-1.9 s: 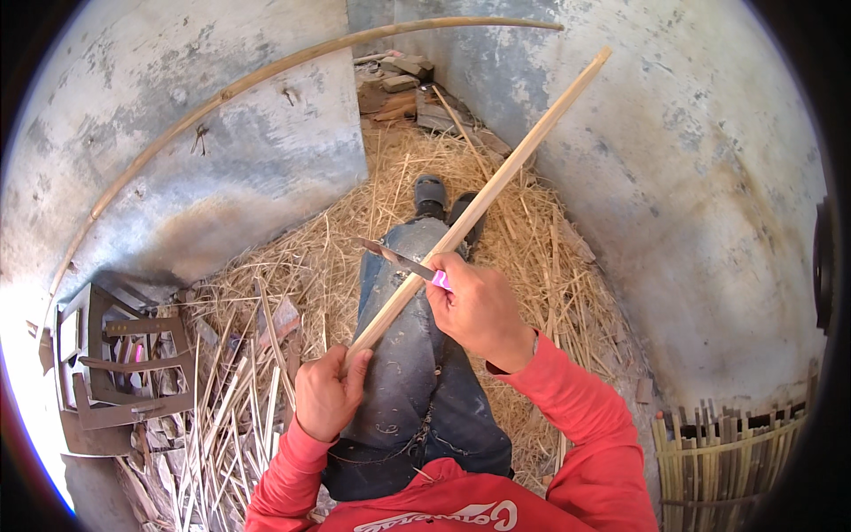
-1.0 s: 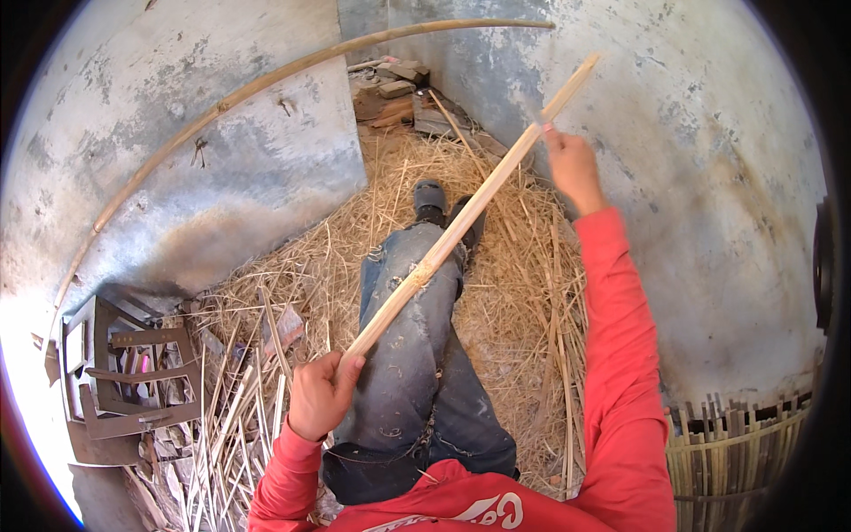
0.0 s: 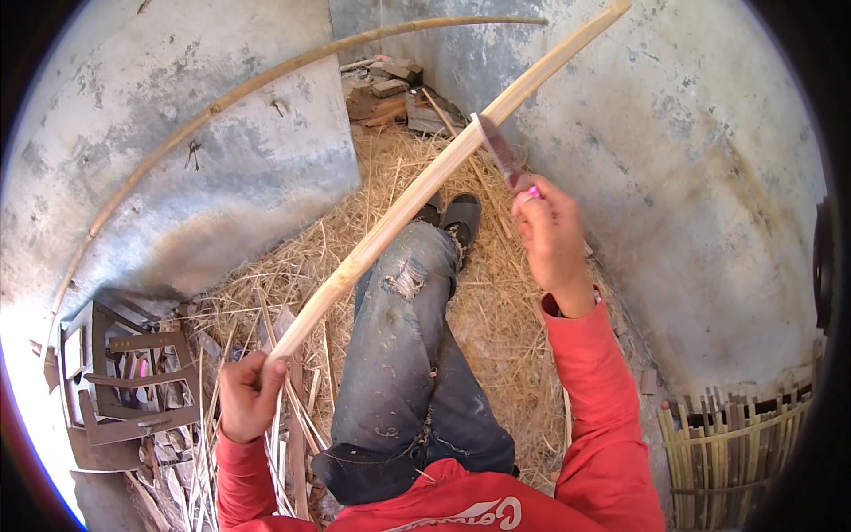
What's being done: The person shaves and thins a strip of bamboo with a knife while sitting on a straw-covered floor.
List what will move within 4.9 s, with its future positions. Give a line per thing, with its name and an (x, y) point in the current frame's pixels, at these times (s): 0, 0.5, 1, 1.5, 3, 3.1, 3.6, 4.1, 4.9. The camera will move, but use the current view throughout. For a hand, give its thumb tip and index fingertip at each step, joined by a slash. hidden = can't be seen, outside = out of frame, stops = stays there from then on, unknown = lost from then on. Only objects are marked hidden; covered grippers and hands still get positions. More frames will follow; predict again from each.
flat pale bamboo strip: (433, 177) (433, 281) (439, 274) (439, 276) (464, 248) (467, 249) (434, 289) (433, 291) (462, 261)
knife with pink handle: (509, 168) (562, 171) (595, 174) (516, 230) (405, 328) (413, 323) (580, 177) (447, 274) (421, 310)
left hand: (281, 360)/(274, 383) (234, 379)/(235, 400) (242, 378)/(236, 394) (247, 380)/(233, 396) (313, 386)/(302, 409) (314, 385)/(301, 406) (253, 419)/(234, 433) (271, 420)/(252, 436) (318, 395)/(304, 423)
right hand: (523, 193)/(516, 216) (569, 181)/(563, 212) (596, 181)/(595, 214) (521, 242)/(526, 273) (412, 338)/(437, 358) (420, 329)/(441, 355) (582, 186)/(577, 217) (452, 285)/(464, 312) (432, 327)/(447, 357)

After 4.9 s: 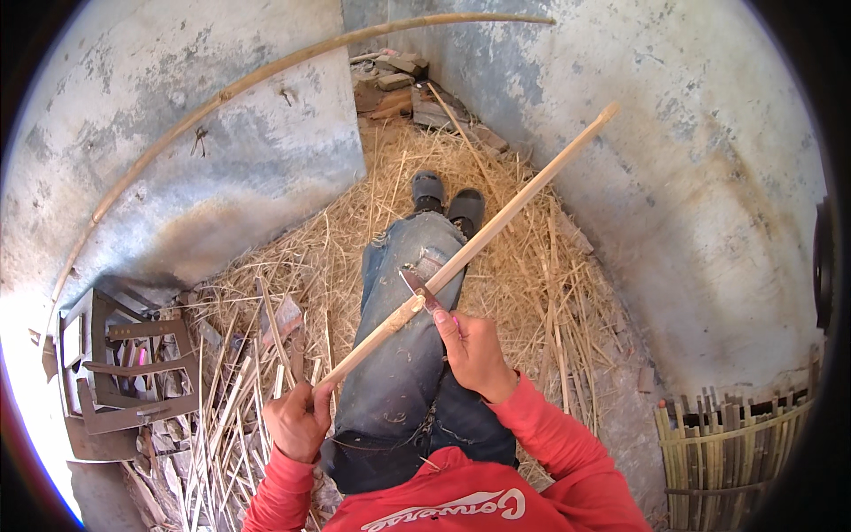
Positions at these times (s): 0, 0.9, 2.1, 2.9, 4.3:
knife with pink handle: (428, 298) (436, 278) (461, 251) (496, 223) (423, 304)
left hand: (324, 382)/(309, 410) (334, 373)/(316, 397) (343, 367)/(324, 391) (332, 368)/(310, 391) (325, 369)/(305, 386)
right hand: (439, 315)/(452, 346) (417, 307)/(428, 306) (464, 265)/(467, 292) (502, 233)/(500, 256) (435, 320)/(449, 343)

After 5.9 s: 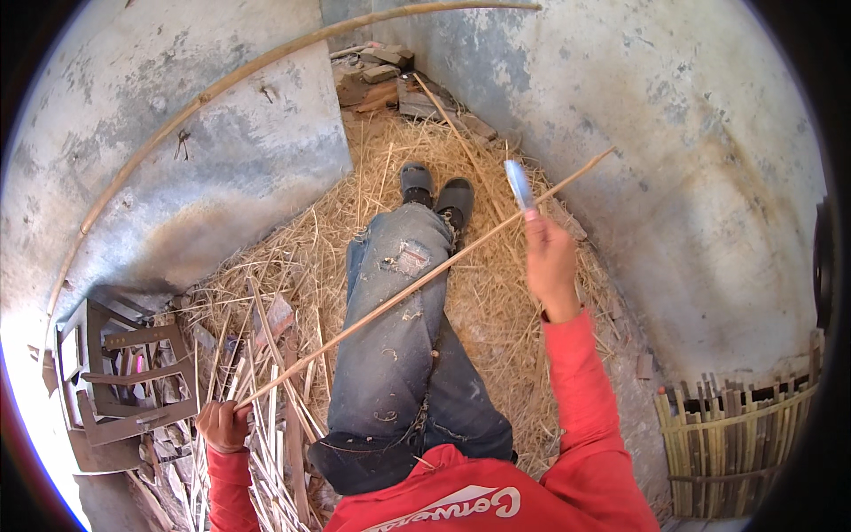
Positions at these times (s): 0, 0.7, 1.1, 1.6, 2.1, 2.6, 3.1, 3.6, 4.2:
flat pale bamboo strip: (428, 278) (459, 257) (478, 242) (429, 284) (440, 279) (456, 255) (438, 270) (454, 257) (468, 245)
knife with pink handle: (527, 203) (439, 277) (429, 305) (588, 187) (470, 256) (444, 282) (582, 168) (423, 260) (446, 265)
left hand: (251, 404)/(232, 406) (312, 372)/(292, 379) (339, 361)/(319, 367) (239, 416)/(227, 415) (264, 392)/(246, 392) (291, 392)/(276, 401) (263, 406)/(249, 418) (299, 391)/(280, 408) (333, 374)/(314, 391)
right hand: (529, 214)/(528, 235) (456, 291)/(457, 312) (438, 313)/(434, 341) (589, 195)/(582, 221) (481, 269)/(479, 294) (462, 296)/(461, 320) (585, 178)/(588, 152) (438, 286)/(429, 249) (438, 291)/(448, 237)

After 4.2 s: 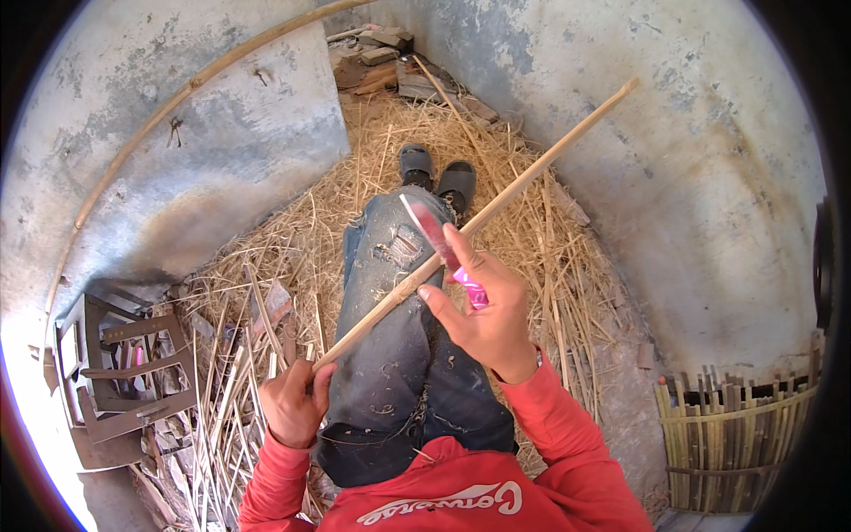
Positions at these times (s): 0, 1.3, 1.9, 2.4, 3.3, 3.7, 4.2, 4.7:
flat pale bamboo strip: (469, 230) (446, 257) (518, 227) (549, 51) outside (449, 33) (445, 85) (437, 75)
knife with pink handle: (447, 251) (421, 259) (554, 219) (616, 67) (436, 12) (389, 125) (493, 78) (388, 157)
left hand: (330, 364)/(311, 382) (276, 394)/(266, 415) (373, 388)/(376, 411) (419, 341)/(418, 340) (365, 84)/(386, 105) (383, 131)/(381, 147) (384, 167)/(381, 187) (370, 172)/(372, 191)
right hand: (438, 279)/(449, 222) (435, 287)/(431, 249) (517, 236)/(570, 189) (561, 79)/(616, 36) (429, 15)/(423, 37) (391, 130)/(419, 136) (494, 77)/(508, 97) (393, 162)/(416, 168)

